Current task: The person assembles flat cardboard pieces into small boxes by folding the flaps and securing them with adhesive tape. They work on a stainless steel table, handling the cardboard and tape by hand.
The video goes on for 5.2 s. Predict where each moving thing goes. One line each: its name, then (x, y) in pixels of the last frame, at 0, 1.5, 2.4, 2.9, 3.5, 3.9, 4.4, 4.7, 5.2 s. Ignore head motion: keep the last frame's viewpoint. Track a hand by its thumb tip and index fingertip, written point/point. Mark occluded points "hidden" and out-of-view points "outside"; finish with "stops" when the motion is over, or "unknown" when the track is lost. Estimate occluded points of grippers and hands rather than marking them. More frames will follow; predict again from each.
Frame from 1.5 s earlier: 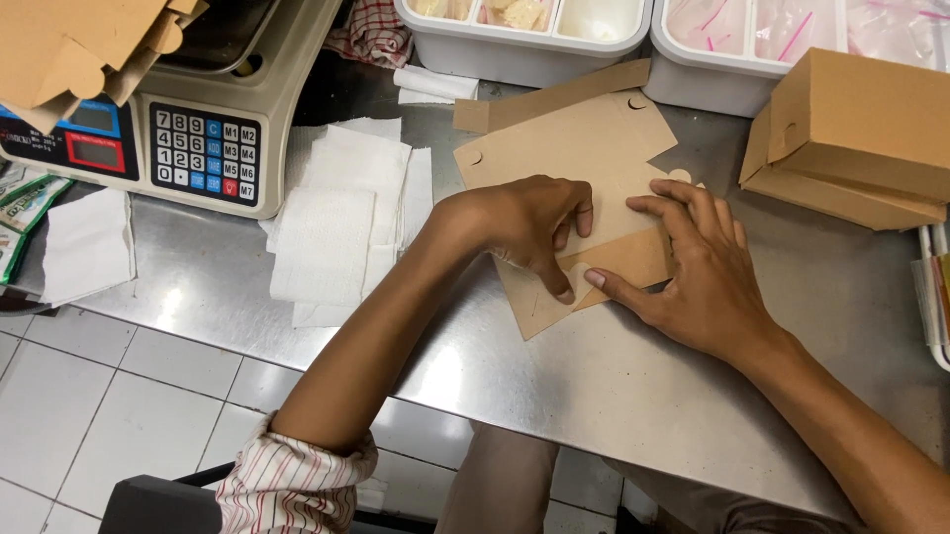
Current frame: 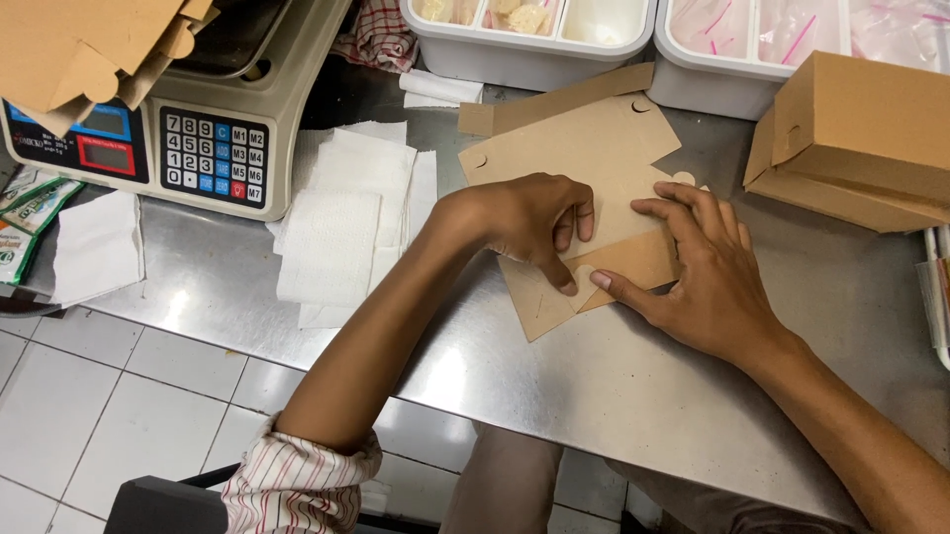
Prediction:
brown cardboard box blank: (594, 193) (596, 194) (591, 193) (592, 194) (595, 191) (600, 192) (595, 196) (607, 199) (646, 192)
left hand: (569, 300)/(579, 245) (557, 277)/(578, 240) (577, 315)/(582, 238) (577, 316)/(584, 236) (558, 285)/(578, 240) (591, 286)/(579, 244) (568, 311)/(581, 274) (582, 302)/(579, 300) (605, 350)/(663, 259)
right hand: (600, 286)/(634, 207) (601, 285)/(635, 209) (601, 285)/(634, 210) (602, 285)/(635, 209) (602, 285)/(634, 210) (638, 270)/(658, 198) (734, 266)/(691, 238) (755, 254)/(696, 236) (713, 255)/(745, 242)

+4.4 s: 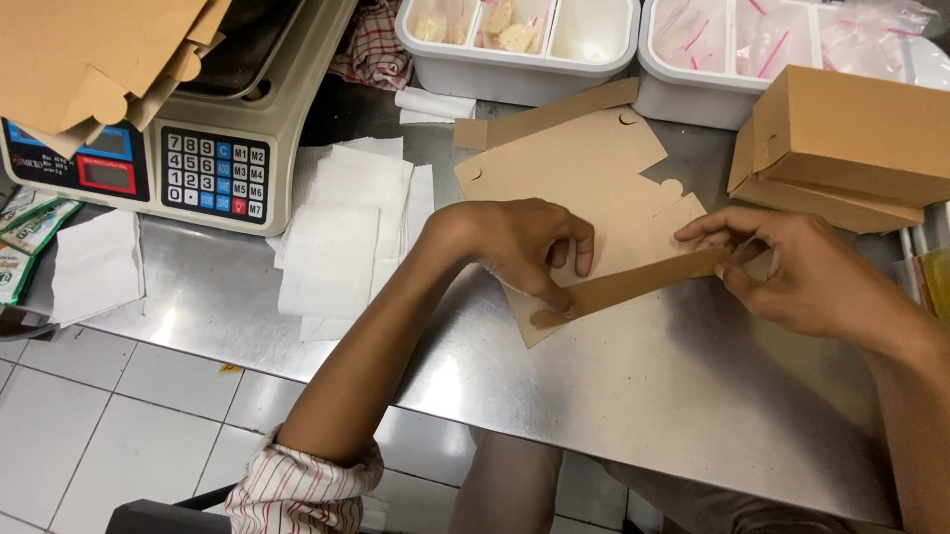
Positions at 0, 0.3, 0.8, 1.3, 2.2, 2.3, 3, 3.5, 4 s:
brown cardboard box blank: (586, 205) (598, 207) (635, 199) (648, 193) (644, 203) (643, 202) (645, 203) (645, 200) (656, 186)
left hand: (565, 316)/(575, 280) (577, 307)/(575, 305) (601, 351)/(654, 263) (665, 217)/(637, 247) (684, 238)/(689, 241) (685, 238)/(688, 242) (679, 257)/(689, 249) (682, 236)/(684, 230) (686, 204)/(690, 196)
right hand: (721, 268)/(679, 243) (740, 257)/(684, 240) (701, 258)/(730, 245) (747, 223)/(751, 201) (692, 263)/(690, 239) (689, 265)/(689, 241) (688, 263)/(690, 221) (786, 197)/(767, 181) (759, 215)/(776, 164)

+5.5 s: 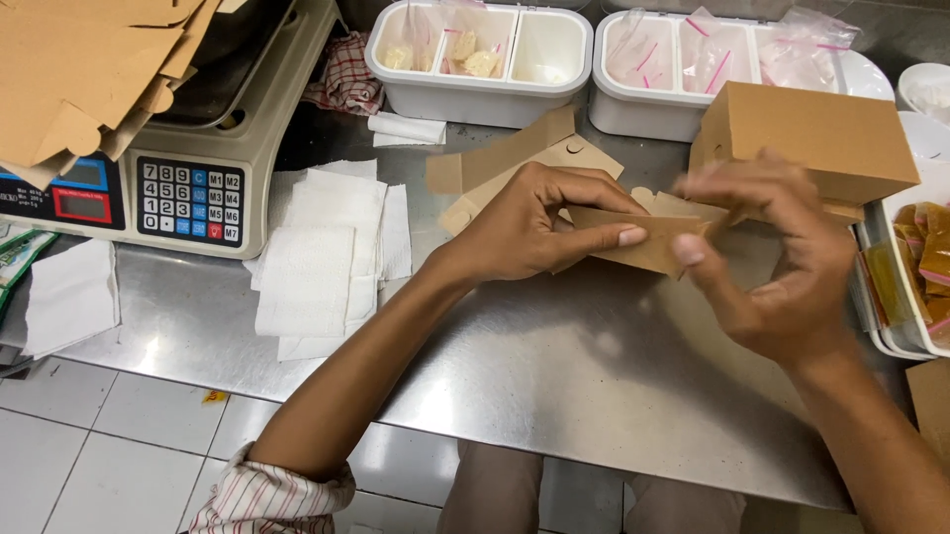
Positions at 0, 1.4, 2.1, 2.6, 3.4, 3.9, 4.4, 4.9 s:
brown cardboard box blank: (606, 211) (569, 204) (573, 207) (588, 150) (616, 190) (609, 186) (623, 168) (628, 171)
left hand: (641, 240)/(655, 229) (640, 215)/(621, 159) (621, 182)/(620, 172) (636, 211)/(629, 179) (648, 244)/(638, 207) (647, 236)/(656, 200) (630, 209)/(637, 146) (629, 219)/(640, 155)
right hand: (683, 237)/(690, 196) (705, 237)/(737, 149) (712, 262)/(699, 188) (684, 226)/(696, 213) (683, 224)/(709, 245) (677, 227)/(691, 226) (637, 246)/(705, 150) (664, 230)/(704, 141)

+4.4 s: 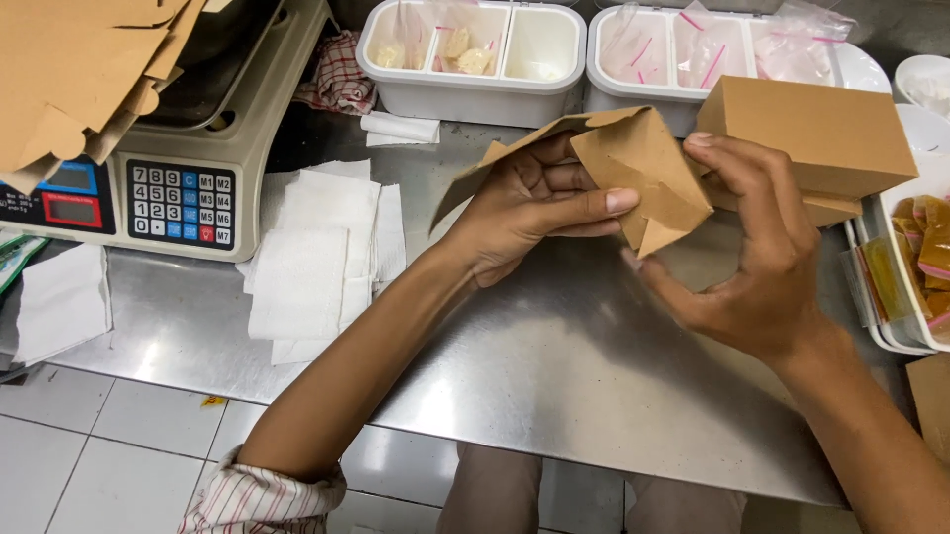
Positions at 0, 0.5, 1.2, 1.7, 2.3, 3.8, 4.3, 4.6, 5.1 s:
brown cardboard box blank: (616, 163) (621, 166) (601, 133) (609, 174) (624, 193) (598, 173) (587, 140) (613, 145) (636, 131)
left hand: (623, 204)/(630, 140) (622, 215)/(633, 150) (633, 240)/(661, 225) (607, 171)/(639, 164) (636, 212)/(654, 194) (625, 194)/(621, 159) (601, 203)/(610, 181) (604, 227)/(601, 242) (639, 225)/(658, 222)
right hand: (632, 242)/(698, 144) (659, 226)/(697, 134) (816, 171)/(791, 139) (631, 245)/(644, 213) (680, 219)/(694, 225) (931, 253)/(934, 252) (931, 318)/outside (851, 347)/(863, 369) (838, 87)/(786, 21)

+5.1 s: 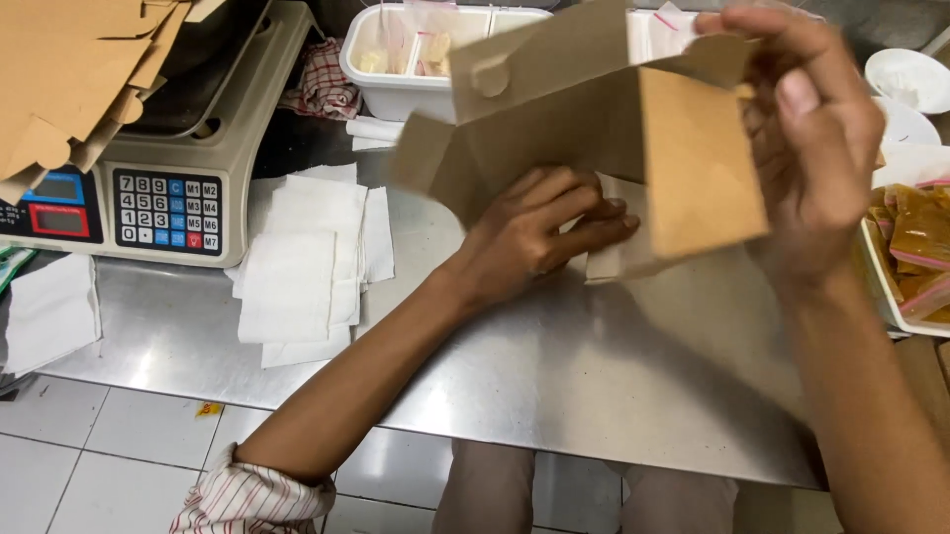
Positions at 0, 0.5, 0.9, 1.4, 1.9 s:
brown cardboard box blank: (609, 133) (563, 179) (555, 171) (568, 159) (576, 149)
left hand: (618, 225)/(634, 221) (547, 215)/(572, 195) (522, 176)/(559, 151) (580, 181)/(607, 151) (586, 181)/(611, 160)
right hand: (793, 88)/(745, 26) (662, 171)/(628, 147) (631, 188)/(634, 203) (644, 166)/(610, 186) (623, 175)/(620, 177)

